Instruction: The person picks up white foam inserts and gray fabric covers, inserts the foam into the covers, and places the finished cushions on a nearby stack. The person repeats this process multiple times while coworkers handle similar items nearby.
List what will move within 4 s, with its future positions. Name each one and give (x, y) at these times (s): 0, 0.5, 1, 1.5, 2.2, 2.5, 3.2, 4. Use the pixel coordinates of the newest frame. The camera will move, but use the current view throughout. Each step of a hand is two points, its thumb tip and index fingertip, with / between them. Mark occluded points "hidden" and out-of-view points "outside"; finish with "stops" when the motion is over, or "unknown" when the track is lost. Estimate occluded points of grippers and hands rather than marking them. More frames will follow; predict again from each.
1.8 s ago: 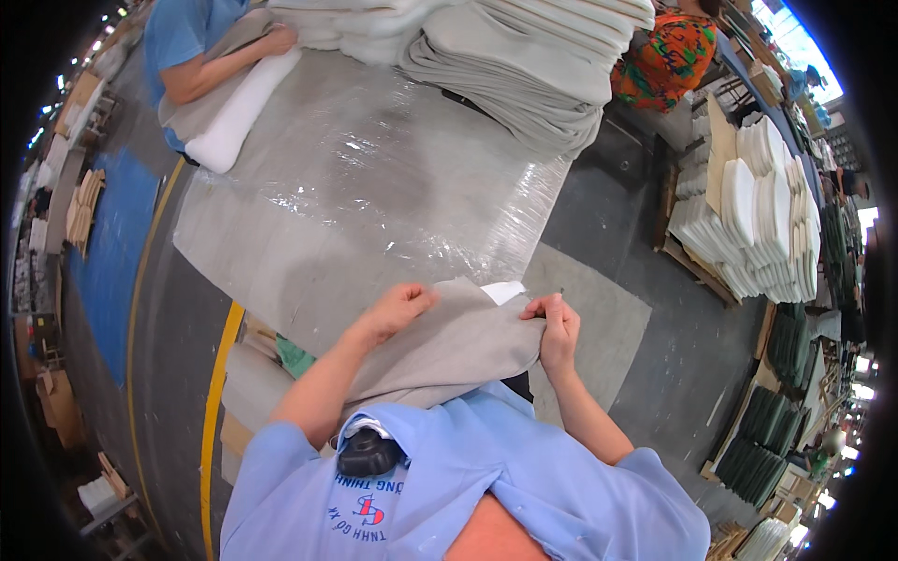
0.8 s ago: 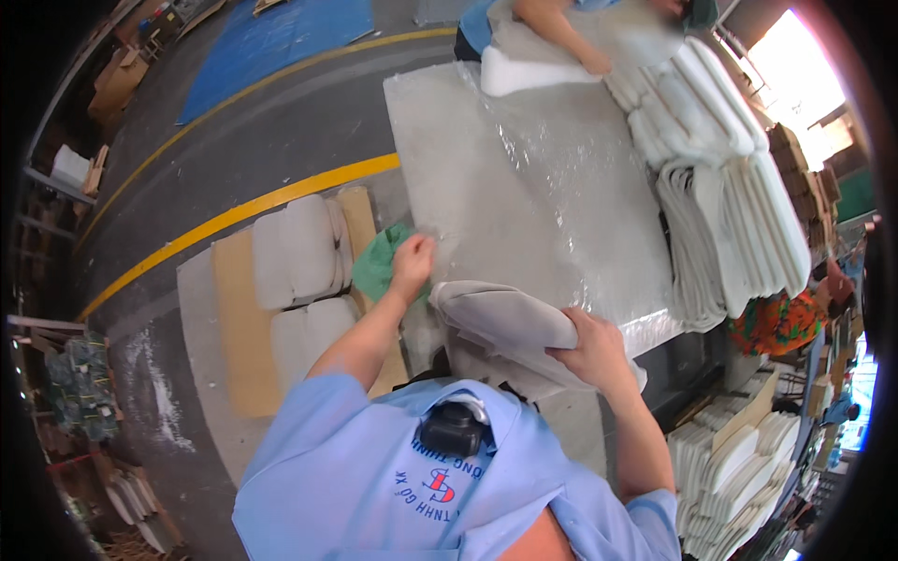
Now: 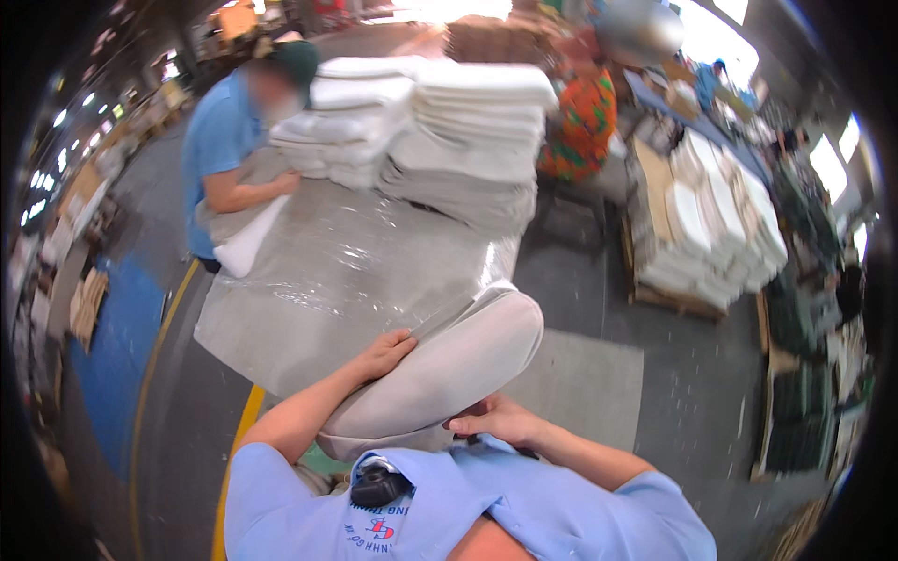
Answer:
gray fabric cushion cover with white foam insert: (442, 376) (437, 422) (447, 423) (441, 418) (414, 390) (415, 395) (461, 425) (458, 418)
left hand: (413, 337)/(419, 342) (409, 391)/(398, 393) (451, 382)/(437, 383) (452, 371)/(447, 379) (431, 349)/(432, 358) (439, 350)/(434, 365) (479, 380)/(467, 384) (478, 374)/(468, 380)
right hand: (449, 418)/(444, 396) (490, 423)/(483, 419) (467, 369)/(463, 368) (469, 361)/(473, 358) (488, 375)/(483, 378) (479, 385)/(476, 390) (517, 386)/(487, 380) (497, 399)/(472, 393)

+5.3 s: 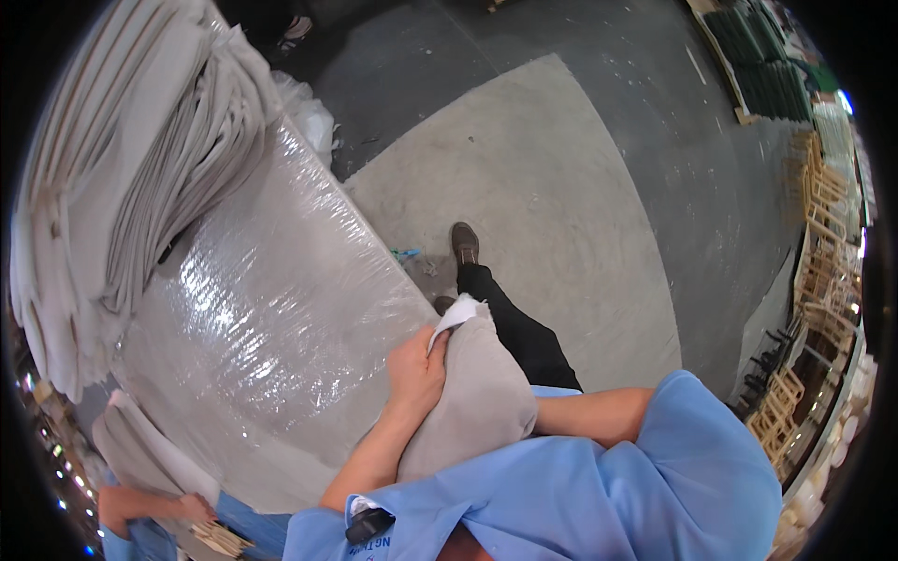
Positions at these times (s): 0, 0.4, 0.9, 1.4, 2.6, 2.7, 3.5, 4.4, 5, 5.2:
gray fabric cushion cover with white foam insert: (474, 400) (448, 411) (469, 417) (473, 409) (481, 398) (482, 395) (484, 390) (495, 396) (484, 394) (471, 393)
left hand: (443, 332)/(438, 343) (422, 338)/(425, 340) (448, 344)/(442, 349) (460, 327)/(449, 335) (470, 316)/(453, 318) (466, 310)/(450, 314) (464, 297)/(448, 304) (485, 293)/(466, 294) (473, 301)/(455, 301) (466, 300)/(448, 301)
right hand: (469, 339)/(450, 343) (477, 304)/(463, 301) (491, 314)/(485, 318) (490, 319)/(487, 313) (481, 309)/(488, 313) (475, 303)/(482, 308) (473, 291)/(478, 296) (496, 295)/(487, 307) (475, 310)/(468, 318) (531, 278)/(513, 293)

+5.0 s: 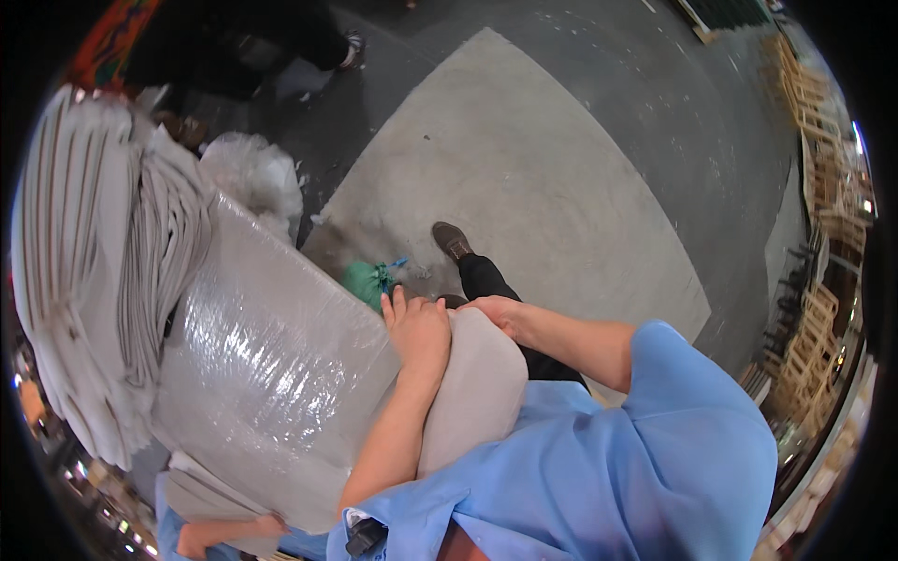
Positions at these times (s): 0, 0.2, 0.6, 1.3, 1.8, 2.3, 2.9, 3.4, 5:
gray fabric cushion cover with white foam insert: (474, 388) (460, 390) (466, 389) (423, 424) (395, 401) (325, 442) (385, 459) (425, 413) (415, 421)
left hand: (441, 301)/(427, 305) (434, 302)/(420, 307) (438, 301)/(423, 305) (333, 452)/(315, 440) (400, 473)/(382, 434) (342, 489)/(313, 462) (387, 527)/(359, 499) (410, 460)/(387, 407) (442, 320)/(441, 321)
right hand: (449, 309)/(444, 318) (485, 268)/(471, 287) (484, 283)/(462, 325) (480, 239)/(482, 284) (459, 289)/(446, 274) (446, 389)/(421, 337) (425, 398)/(419, 385) (458, 354)/(443, 346) (454, 343)/(451, 334)

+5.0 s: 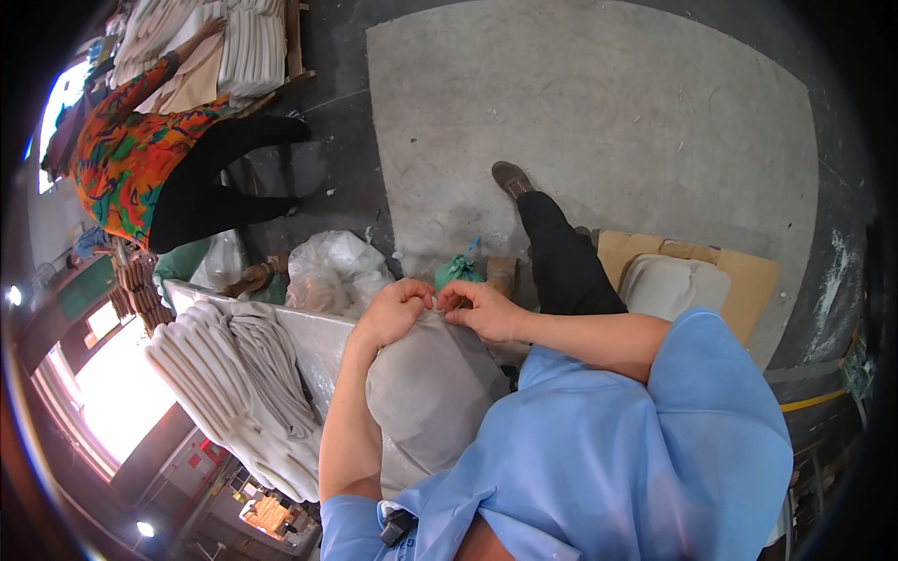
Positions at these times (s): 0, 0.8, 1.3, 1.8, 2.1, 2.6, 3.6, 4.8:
gray fabric cushion cover with white foam insert: (432, 393) (424, 391) (429, 389) (429, 388) (429, 386) (435, 387) (476, 372) (517, 338)
left hand: (419, 304)/(429, 303) (421, 301)/(430, 298) (420, 296)/(427, 295) (422, 299)/(428, 296) (433, 304)/(436, 300) (448, 308)/(444, 303) (468, 280)/(469, 284) (478, 263)/(481, 271)
right hand: (443, 316)/(436, 310) (448, 312)/(444, 303) (448, 315)/(442, 308) (442, 310)/(445, 312) (440, 301)/(446, 307) (458, 291)/(461, 300) (475, 269)/(466, 292) (473, 256)/(483, 269)

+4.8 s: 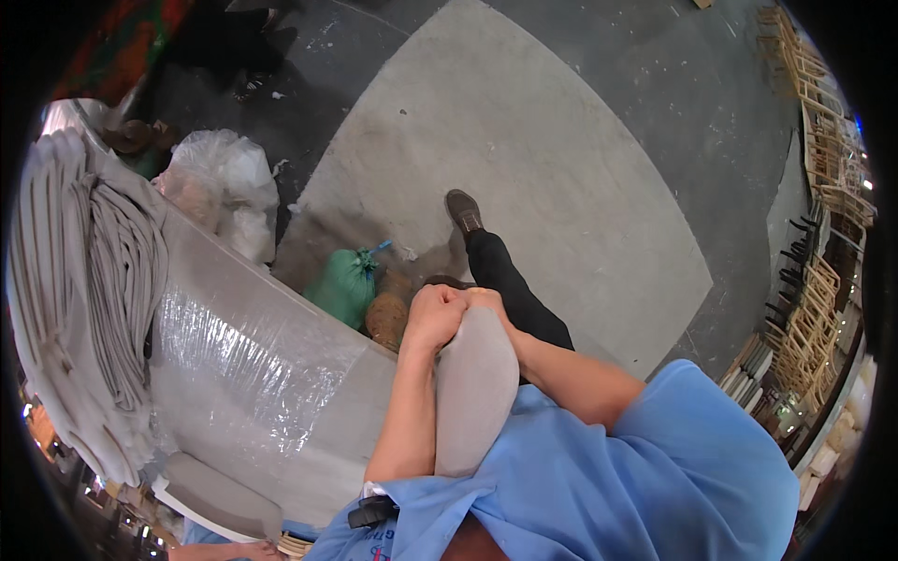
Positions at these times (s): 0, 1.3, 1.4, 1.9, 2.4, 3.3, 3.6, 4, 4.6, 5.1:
gray fabric cushion cover with white foam insert: (473, 390) (435, 400) (438, 399) (454, 397) (469, 391) (426, 396) (415, 388) (419, 388) (425, 401) (431, 403)
left hand: (460, 300)/(459, 309) (418, 306)/(428, 325) (419, 304)/(425, 321) (425, 305)/(424, 312) (422, 301)/(415, 304) (390, 413)/(380, 413) (384, 422)/(395, 421) (370, 420)/(381, 415) (381, 429)/(391, 424) (388, 432)/(400, 429)
right hand: (453, 288)/(460, 308) (444, 291)/(429, 323) (450, 292)/(432, 324) (427, 312)/(425, 324) (429, 319)/(424, 328) (372, 371)/(376, 341) (335, 355)/(346, 337) (319, 353)/(330, 334) (312, 361)/(325, 344) (320, 359)/(332, 341)

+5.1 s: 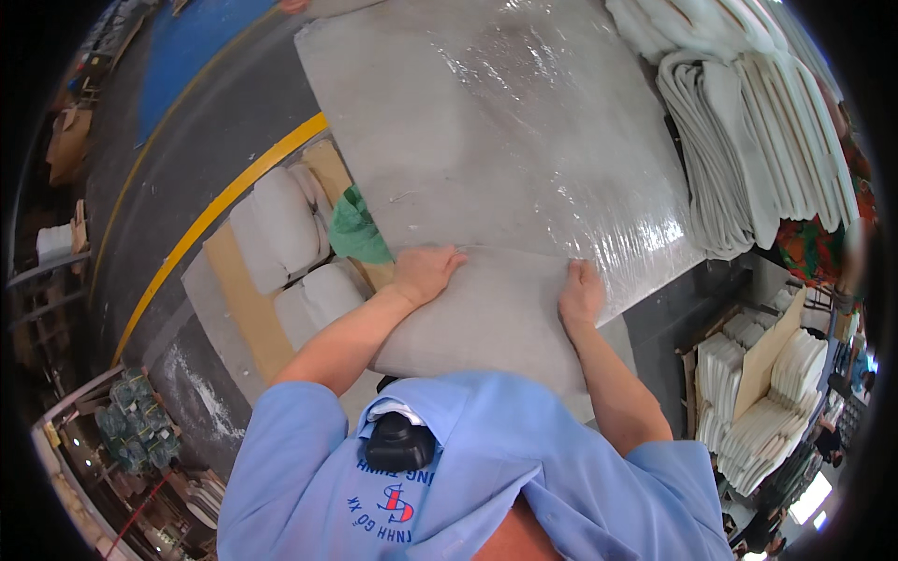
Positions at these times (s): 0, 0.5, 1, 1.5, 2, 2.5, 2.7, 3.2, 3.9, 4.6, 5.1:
gray fabric cushion cover with white foam insert: (484, 320) (500, 323) (489, 319) (546, 285) (572, 269) (491, 340) (481, 349) (489, 354) (492, 353) (493, 357) (500, 326)
left hand: (465, 258)/(448, 260) (403, 278)/(407, 267) (392, 299)/(402, 290) (424, 278)/(401, 237) (374, 227)/(420, 233) (461, 310)/(449, 299) (471, 300)/(459, 291) (467, 285)/(451, 286) (396, 355)/(365, 321) (383, 313)/(385, 331) (391, 219)/(393, 226)
right hand: (573, 260)/(572, 272) (617, 297)/(607, 286) (571, 315)/(567, 300) (658, 325)/(653, 298) (590, 375)/(620, 328) (504, 393)/(483, 357) (520, 304)/(517, 266) (507, 280)/(516, 279) (576, 347)/(587, 331) (574, 307)/(581, 324) (626, 312)/(611, 308)

